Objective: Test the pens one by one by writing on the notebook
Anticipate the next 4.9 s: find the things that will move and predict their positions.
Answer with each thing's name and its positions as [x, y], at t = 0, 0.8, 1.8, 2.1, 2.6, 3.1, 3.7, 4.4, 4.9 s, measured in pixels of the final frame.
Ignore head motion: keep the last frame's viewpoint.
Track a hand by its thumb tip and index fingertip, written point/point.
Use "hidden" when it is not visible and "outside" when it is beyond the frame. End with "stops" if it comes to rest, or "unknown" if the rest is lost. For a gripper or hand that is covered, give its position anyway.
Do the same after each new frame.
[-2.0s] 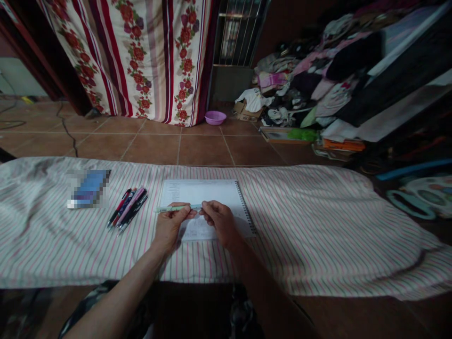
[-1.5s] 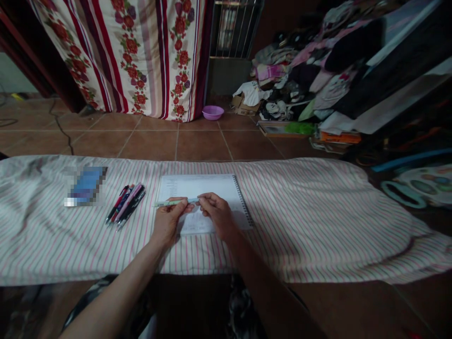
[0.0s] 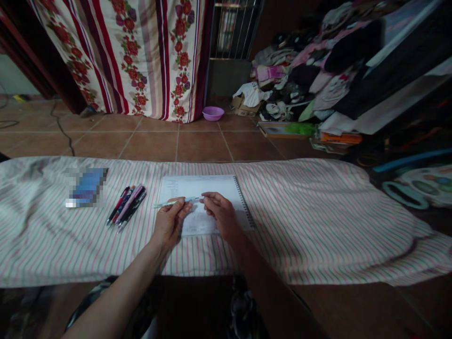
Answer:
right hand: [204, 198]/[202, 197] [218, 195]/[216, 193] [231, 195]/[229, 193] [232, 195]/[229, 193] [213, 200]/[210, 195] [206, 203]/[203, 201] [209, 201]/[205, 201] [206, 205]/[204, 206] [209, 206]/[205, 204]

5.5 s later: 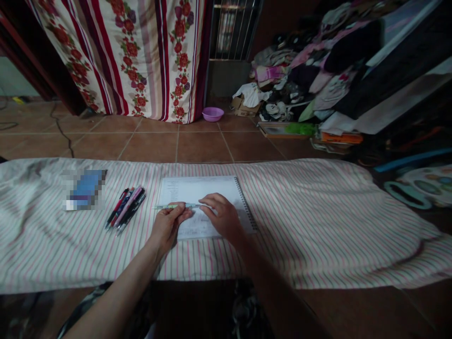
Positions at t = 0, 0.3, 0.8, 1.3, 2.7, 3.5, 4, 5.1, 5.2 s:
right hand: [201, 206]/[198, 203] [201, 218]/[203, 213] [201, 242]/[203, 239] [205, 237]/[203, 236] [202, 239]/[203, 240] [231, 195]/[229, 197] [231, 195]/[229, 197] [204, 205]/[202, 203] [204, 204]/[202, 202]

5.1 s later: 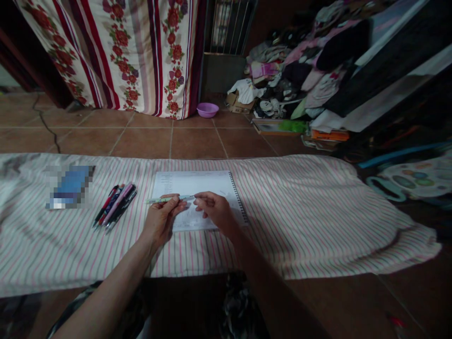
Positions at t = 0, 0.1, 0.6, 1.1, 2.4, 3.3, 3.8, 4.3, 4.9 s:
light green pen: [169, 199] [169, 200] [170, 201] [169, 201] [166, 201] [166, 201] [169, 201] [174, 203] [187, 208]
thin white pen refill: hidden hidden hidden [194, 198] [220, 184] [219, 184] [215, 185] stops
left hand: [177, 199]/[177, 196] [178, 199]/[178, 197] [182, 200]/[180, 199] [180, 200]/[179, 198] [176, 199]/[175, 198] [175, 200]/[175, 198] [177, 201]/[178, 199] [187, 203]/[188, 203] [194, 215]/[192, 199]
right hand: [197, 201]/[195, 199] [197, 199]/[195, 198] [195, 198]/[194, 199] [200, 195]/[199, 197] [234, 182]/[234, 184] [233, 189]/[229, 187] [225, 187]/[222, 181] [198, 203]/[194, 201] [209, 192]/[205, 192]

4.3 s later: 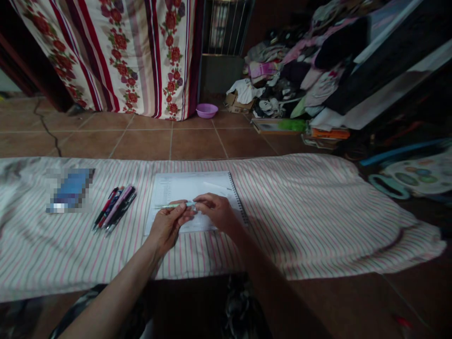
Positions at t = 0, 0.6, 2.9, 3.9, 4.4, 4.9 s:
light green pen: [174, 205] [186, 210] hidden [186, 211] [188, 213] [188, 207]
thin white pen refill: [215, 186] [215, 186] [213, 191] [209, 199] [203, 203] hidden
left hand: [187, 204]/[187, 204] [194, 217]/[191, 201] unknown
right hand: [198, 205]/[194, 202] [208, 194]/[204, 193] [230, 188]/[226, 187] [224, 194]/[218, 194] [208, 202]/[204, 197] [230, 192]/[229, 193]

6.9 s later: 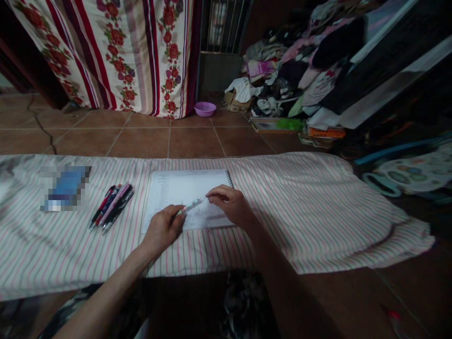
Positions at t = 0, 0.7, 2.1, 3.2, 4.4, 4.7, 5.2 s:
right hand: [211, 198]/[207, 198] [209, 200]/[204, 202] [203, 201]/[200, 189] [203, 200]/[200, 201] [198, 205]/[196, 208] [194, 208]/[191, 210] [194, 205]/[188, 196]

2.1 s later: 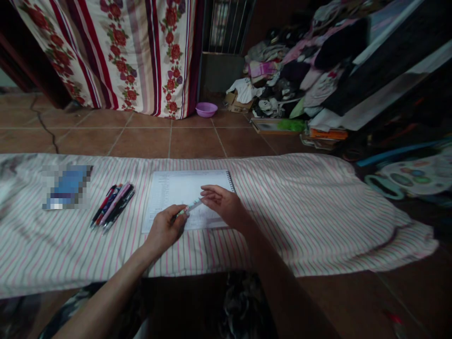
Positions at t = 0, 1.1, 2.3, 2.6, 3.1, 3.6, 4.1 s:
right hand: [204, 201]/[201, 190] [204, 200]/[201, 202] [199, 206]/[197, 208] [195, 208]/[192, 211] [194, 206]/[189, 197] [195, 205]/[192, 204] [214, 195]/[211, 188]

